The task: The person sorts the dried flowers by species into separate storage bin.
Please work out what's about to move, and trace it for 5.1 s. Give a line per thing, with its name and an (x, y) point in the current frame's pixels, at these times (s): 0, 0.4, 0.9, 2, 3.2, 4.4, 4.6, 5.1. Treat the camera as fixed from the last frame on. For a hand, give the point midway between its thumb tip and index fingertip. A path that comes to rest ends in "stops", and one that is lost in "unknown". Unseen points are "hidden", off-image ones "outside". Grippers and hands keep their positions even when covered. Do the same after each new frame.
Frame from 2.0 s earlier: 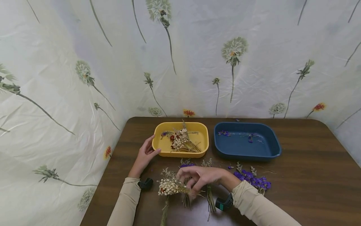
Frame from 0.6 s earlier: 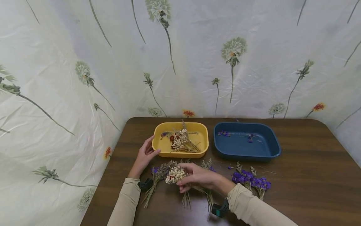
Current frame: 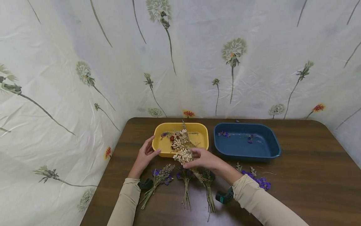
bunch of white dried flowers: (188, 162) (185, 152) (186, 142) stops
left hand: (165, 141) (165, 141) (165, 141) (165, 141) (165, 141) (157, 149) (162, 159) (167, 176)
right hand: (192, 155) (196, 149) (198, 135) (193, 139) (193, 139) (265, 131) (280, 134) (282, 145)

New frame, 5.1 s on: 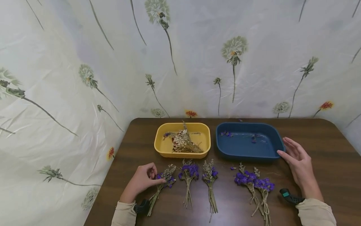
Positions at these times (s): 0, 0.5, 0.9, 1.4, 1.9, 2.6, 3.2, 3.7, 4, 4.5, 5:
bunch of purple dried flowers: (161, 185) (161, 184) (161, 181) (162, 180) (163, 176) (165, 174) (180, 166) (195, 156) (208, 150) (223, 140) (233, 139)
left hand: (169, 176) (169, 182) (169, 178) (168, 175) (169, 174) (172, 173) (187, 166) (204, 156) (214, 150) (229, 141) (239, 140)

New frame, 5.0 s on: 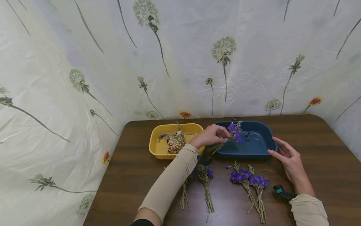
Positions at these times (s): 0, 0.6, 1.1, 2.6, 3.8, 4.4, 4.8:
bunch of purple dried flowers: (227, 138) (235, 140) (237, 143) stops
bunch of purple dried flowers: (206, 185) (206, 185) (206, 185) (206, 185) (206, 185) (211, 184) (214, 182)
left hand: (233, 139) (241, 139) (242, 143) (228, 144) (212, 173) (219, 181) (223, 186)

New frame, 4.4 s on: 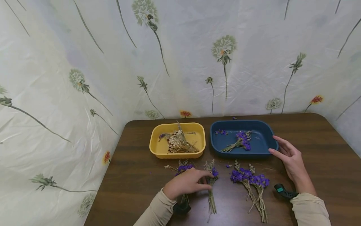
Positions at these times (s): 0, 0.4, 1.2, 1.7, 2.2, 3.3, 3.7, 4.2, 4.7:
bunch of purple dried flowers: (211, 183) (214, 181) (214, 186) (212, 187) (211, 187) (210, 180) (210, 168) (212, 159) (218, 146)
left hand: (219, 181) (223, 186) (217, 184) (217, 185) (217, 187) (215, 180) (215, 168) (216, 156) (221, 143)

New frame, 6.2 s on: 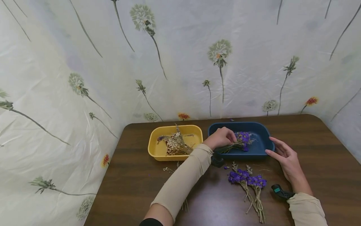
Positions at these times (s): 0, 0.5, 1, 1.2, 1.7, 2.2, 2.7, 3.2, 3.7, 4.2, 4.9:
bunch of purple dried flowers: (234, 143) (238, 147) (240, 149) stops
bunch of purple dried flowers: (185, 205) (185, 205) (185, 205) (185, 205) (185, 205) (185, 205) (185, 205) (181, 180) (189, 183) (191, 182) (197, 179)
left hand: (239, 142) (241, 147) (242, 147) (236, 144) (215, 145) (207, 156) (193, 172) (191, 181) (198, 181) (200, 182) (205, 179)

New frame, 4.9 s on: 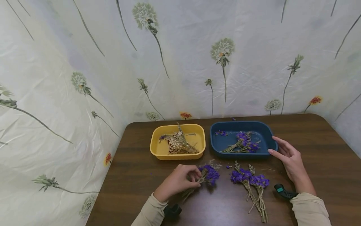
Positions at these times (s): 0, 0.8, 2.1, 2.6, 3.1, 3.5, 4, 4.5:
bunch of purple dried flowers: (202, 180) (215, 157) (235, 141) (238, 143) stops
left hand: (207, 179) (219, 157) (239, 141) (242, 144) (244, 142) (247, 143) (247, 185) (246, 186)

